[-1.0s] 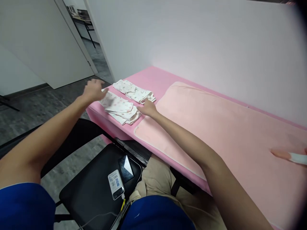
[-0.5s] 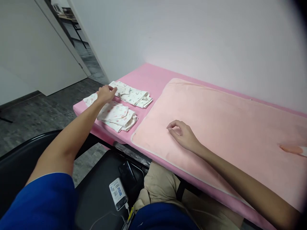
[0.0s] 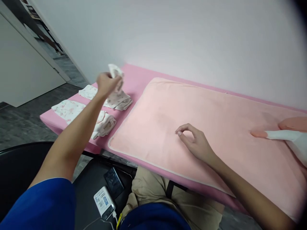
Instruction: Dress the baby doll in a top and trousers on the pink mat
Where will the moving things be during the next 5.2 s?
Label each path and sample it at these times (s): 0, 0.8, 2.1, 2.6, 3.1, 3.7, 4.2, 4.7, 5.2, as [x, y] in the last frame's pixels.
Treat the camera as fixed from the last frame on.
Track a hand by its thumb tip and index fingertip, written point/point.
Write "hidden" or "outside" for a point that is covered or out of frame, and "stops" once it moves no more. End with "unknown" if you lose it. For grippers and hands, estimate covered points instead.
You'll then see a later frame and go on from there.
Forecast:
white patterned baby top: [115, 86] [274, 187] [219, 147] [187, 123] [189, 117] [192, 117] stops
left hand: [127, 78]/[123, 80] outside/[273, 153] [192, 135]/[188, 111] [169, 107]/[164, 107] [169, 95]/[166, 95] [189, 101]/[187, 99] [199, 107]/[196, 107] [195, 97]/[189, 94] [165, 109]/[159, 110]
right hand: [178, 132]/[177, 133] outside unknown

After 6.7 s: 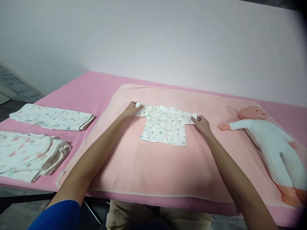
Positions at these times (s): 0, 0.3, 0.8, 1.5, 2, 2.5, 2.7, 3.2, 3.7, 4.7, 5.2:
right hand: [192, 117]/[196, 120] [197, 114]/[200, 117] [180, 123]/[181, 116] [170, 138]/[174, 135] [188, 144]/[192, 145] [191, 147]/[193, 150] [174, 141]/[177, 142] [165, 134]/[173, 138] [164, 136]/[170, 138] [165, 138]/[170, 141] [167, 139]/[172, 141]

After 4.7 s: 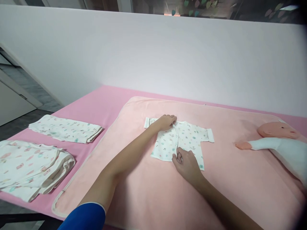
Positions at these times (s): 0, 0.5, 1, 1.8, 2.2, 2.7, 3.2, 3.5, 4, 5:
left hand: [170, 124]/[174, 124] [171, 122]/[174, 124] [166, 118]/[165, 123] [166, 123]/[162, 119] [171, 120]/[169, 116] [166, 134]/[167, 124] [170, 144]/[169, 128] [176, 130]/[173, 127] [183, 130]/[177, 130] [196, 128]/[195, 125]
right hand: [175, 156]/[181, 161] [177, 158]/[184, 161] [159, 141]/[164, 145] [143, 163]/[135, 153] [141, 174]/[131, 164] [140, 175]/[130, 164] [175, 162]/[172, 158] [184, 165]/[186, 163] [185, 165]/[188, 163] [215, 156]/[213, 149]

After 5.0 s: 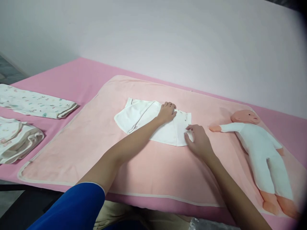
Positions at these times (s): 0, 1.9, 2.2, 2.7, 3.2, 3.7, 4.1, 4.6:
baby doll with white body: [259, 143] [253, 144] [245, 143] [162, 116] [159, 119] [159, 119] [158, 122] [159, 122]
left hand: [176, 111]/[176, 109] [225, 133]/[217, 129] [209, 122]/[204, 117] [139, 104]/[137, 101] [137, 111]/[135, 106] [133, 107]/[134, 101] [144, 117]/[142, 112] [144, 109]/[143, 111]
right hand: [186, 135]/[186, 130] [267, 138]/[275, 145] [262, 137]/[273, 134] [186, 117]/[187, 110] [169, 115]/[172, 105] [141, 112]/[145, 108] [153, 108]/[160, 106] [153, 109]/[160, 107]

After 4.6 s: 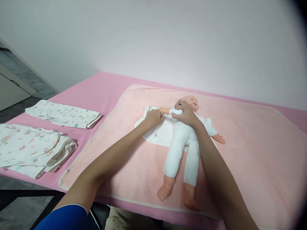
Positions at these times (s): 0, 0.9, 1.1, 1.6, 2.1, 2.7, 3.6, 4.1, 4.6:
white patterned baby top: [170, 130] [169, 127] [169, 126] [177, 130] [175, 129] [174, 127] stops
baby doll with white body: [186, 130] [185, 128] [184, 128] [184, 125] [176, 121] [175, 124] stops
left hand: [162, 115]/[160, 118] [158, 107]/[155, 109] [159, 107]/[158, 108] [160, 105]/[159, 111] [161, 102]/[163, 107] [205, 124]/[203, 122] [203, 123]/[194, 120] [203, 125]/[194, 123] [201, 121]/[200, 116]
right hand: [173, 115]/[180, 113] [164, 113]/[171, 113] [163, 107]/[167, 108] [197, 125]/[194, 113] [191, 118]/[188, 110] unknown

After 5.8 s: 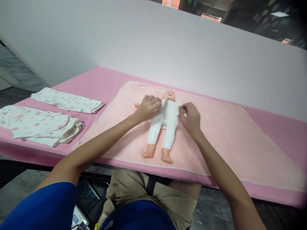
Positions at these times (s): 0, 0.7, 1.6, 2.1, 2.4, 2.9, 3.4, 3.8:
left hand: [156, 108]/[154, 108] [155, 125]/[154, 123] [160, 100]/[160, 100] [167, 99]/[168, 99] [161, 99]/[158, 103] [142, 104]/[146, 105] [140, 101]/[142, 101] [157, 96]/[155, 101]
right hand: [181, 110]/[182, 113] [181, 125]/[182, 127] [181, 107]/[180, 104] [173, 100]/[173, 101] [182, 103]/[182, 108] [194, 118]/[192, 118] [195, 115]/[194, 117] [195, 114]/[194, 115]

